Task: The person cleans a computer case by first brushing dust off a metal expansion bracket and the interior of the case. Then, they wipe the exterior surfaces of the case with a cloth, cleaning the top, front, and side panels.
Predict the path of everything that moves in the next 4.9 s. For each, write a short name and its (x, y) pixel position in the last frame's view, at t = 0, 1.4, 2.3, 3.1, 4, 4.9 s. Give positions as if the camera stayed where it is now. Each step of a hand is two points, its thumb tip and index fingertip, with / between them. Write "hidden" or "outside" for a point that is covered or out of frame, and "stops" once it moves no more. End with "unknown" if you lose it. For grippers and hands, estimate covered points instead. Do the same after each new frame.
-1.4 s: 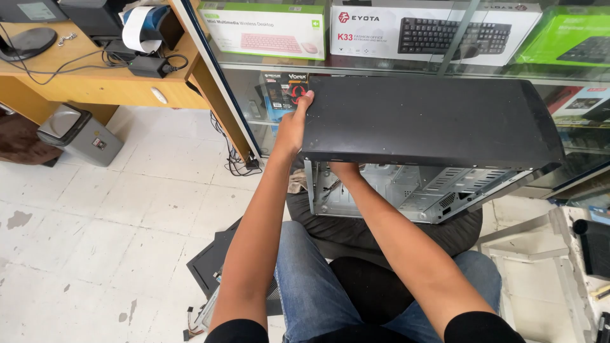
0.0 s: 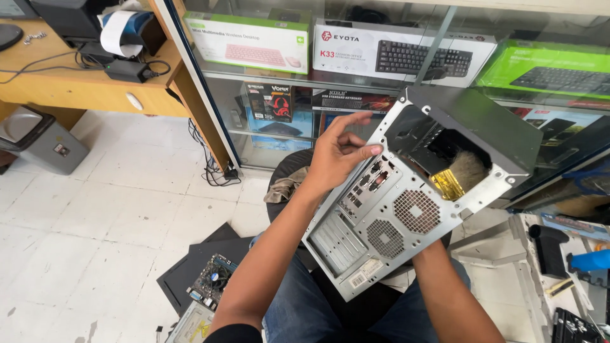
black computer case: (424, 186) (418, 155) (409, 154) stops
wooden paintbrush with red tip: (450, 185) (489, 246) (436, 235) (411, 213) (408, 206) (386, 227)
metal I/O shield bracket: (368, 186) (422, 246) (383, 229) (369, 223) (367, 228) (344, 225)
left hand: (381, 148)/(367, 113) (321, 103)/(327, 102) (353, 241)/(365, 236) (346, 232)/(360, 231) (339, 228)/(349, 233) (334, 212)/(369, 228)
right hand: (385, 184)/(394, 155) (446, 229)/(448, 224) (405, 221)/(409, 222) (412, 213)/(421, 215) (392, 221)/(392, 212) (395, 232)/(389, 220)

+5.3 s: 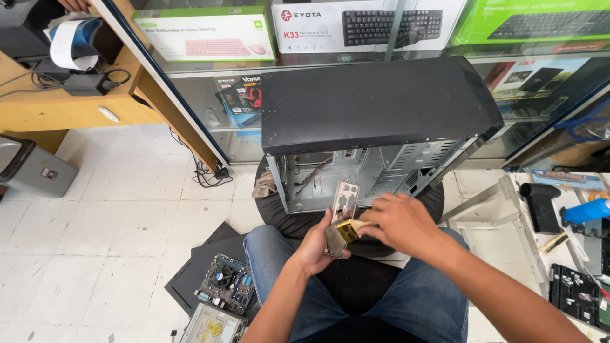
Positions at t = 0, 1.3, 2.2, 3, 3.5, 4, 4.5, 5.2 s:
wooden paintbrush with red tip: (353, 230) (368, 174) (376, 181) (365, 198) (372, 236) (442, 219) (594, 265) (576, 258)
metal I/O shield bracket: (342, 214) (336, 209) (330, 201) (331, 203) (344, 203) (325, 205) (344, 212) (293, 232)
left hand: (331, 206)/(351, 215) (305, 208)/(341, 209) (314, 202)/(337, 211) (315, 205)/(336, 213) (330, 208)/(343, 215) (325, 219)/(322, 216) (340, 218)/(345, 224) (313, 235)/(308, 237)
right hand: (361, 230)/(367, 223) (378, 182)/(380, 177) (385, 185)/(382, 179) (375, 204)/(383, 198) (376, 224)/(384, 231) (447, 223)/(430, 233) (584, 289)/(605, 280) (565, 264)/(593, 267)

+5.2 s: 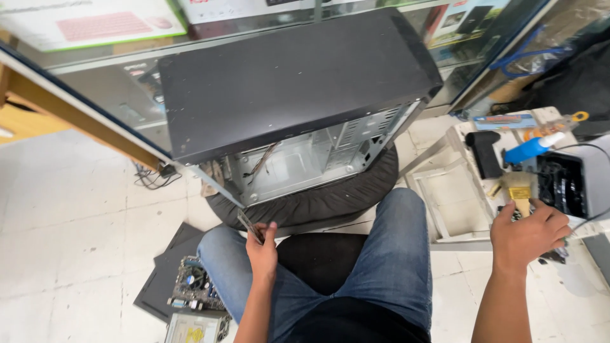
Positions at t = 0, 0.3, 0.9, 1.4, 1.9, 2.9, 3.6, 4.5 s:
black computer case: (300, 107) (300, 107) (298, 100) (299, 99) (297, 105) (302, 100) (306, 99) (312, 101)
wooden paintbrush with red tip: (520, 198) (523, 204) (522, 199) (524, 186) (308, 166) (244, 174) (247, 189) (240, 192)
metal I/O shield bracket: (251, 226) (187, 230) (218, 56) (221, 67) (222, 75) (222, 74) (220, 71) (207, 63)
left hand: (272, 225)/(268, 228) (205, 215)/(201, 208) (215, 87)/(198, 57) (216, 94)/(201, 65) (219, 102)/(198, 73) (219, 102)/(196, 74) (217, 100)/(197, 72) (213, 90)/(187, 65)
right hand: (511, 205)/(535, 204) (454, 187)/(469, 181) (521, 212)/(539, 210) (525, 202)/(534, 197) (321, 180)/(320, 176) (259, 174)/(260, 175) (267, 188)/(261, 187) (257, 195)/(255, 190)

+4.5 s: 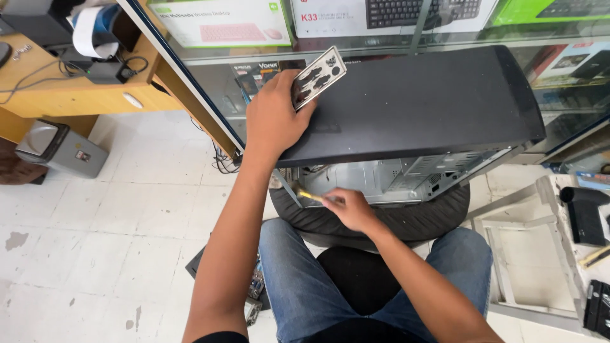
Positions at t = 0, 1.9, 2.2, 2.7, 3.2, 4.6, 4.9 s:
black computer case: (400, 126) (371, 123) (371, 123) (371, 123) (371, 123) (391, 117) (407, 107)
wooden paintbrush with red tip: (310, 195) outside outside outside stops
metal I/O shield bracket: (317, 78) (298, 115) (389, 226) (446, 250) (593, 255) hidden hidden
beige cloth: (276, 180) (276, 180) (276, 180) (276, 180) (276, 180) (276, 180) (283, 168)
left hand: (316, 101)/(301, 77) (300, 95)/(290, 94) (359, 230)/(379, 200) (422, 249)/(425, 237) (379, 228)/(380, 220) (281, 192)/(289, 184) (293, 171)/(284, 189)
right hand: (322, 202)/(321, 197) outside outside (459, 267)/(452, 255) (579, 277)/(590, 270) (394, 124)/(396, 101) (409, 122)/(427, 91)

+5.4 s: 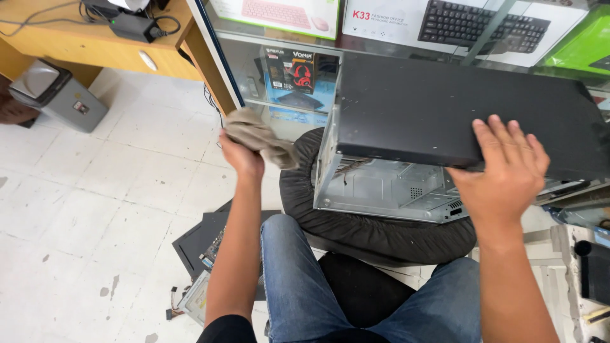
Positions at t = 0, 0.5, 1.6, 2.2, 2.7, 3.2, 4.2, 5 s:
black computer case: (457, 135) (461, 163) stops
beige cloth: (259, 138) (267, 195) (406, 251) (396, 266) (376, 250) (421, 221) (396, 274) (419, 269)
left hand: (224, 133)/(238, 121) (223, 144)/(257, 137) (349, 228)/(353, 228) (329, 220)/(337, 231) (314, 213)/(324, 219) (343, 221)/(339, 184) (405, 288)/(417, 275) (398, 233)/(399, 227)
right hand: (452, 160)/(479, 125) (396, 205)/(425, 170) (491, 229)/(445, 211) (441, 264)/(475, 254) (447, 267)/(445, 256) (537, 215)/(521, 204) (398, 271)/(402, 262) (434, 266)/(438, 243)

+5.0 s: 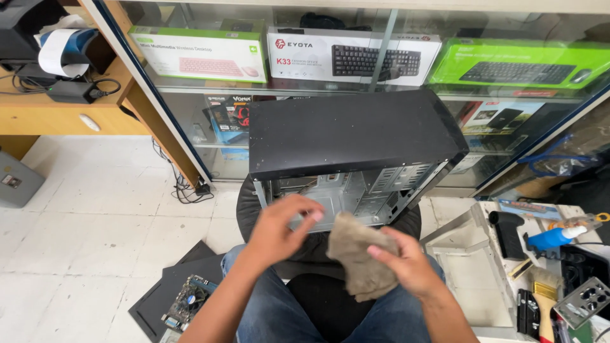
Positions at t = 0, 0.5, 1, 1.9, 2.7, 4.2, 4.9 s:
beige cloth: (362, 257) (434, 123) (372, 119) (369, 131) (389, 130) (377, 137) (324, 123)
left hand: (320, 216)/(321, 212) (270, 167)/(252, 146) (266, 180)/(261, 155) (273, 178)/(266, 159) (270, 179)/(274, 169) (270, 183)/(271, 168) (268, 177)/(271, 166)
right hand: (371, 250)/(373, 232) (412, 120)/(438, 100) (303, 123)/(304, 103) (358, 97)/(366, 91) (382, 131)/(388, 124) (387, 148)/(395, 146) (289, 94)/(300, 91)

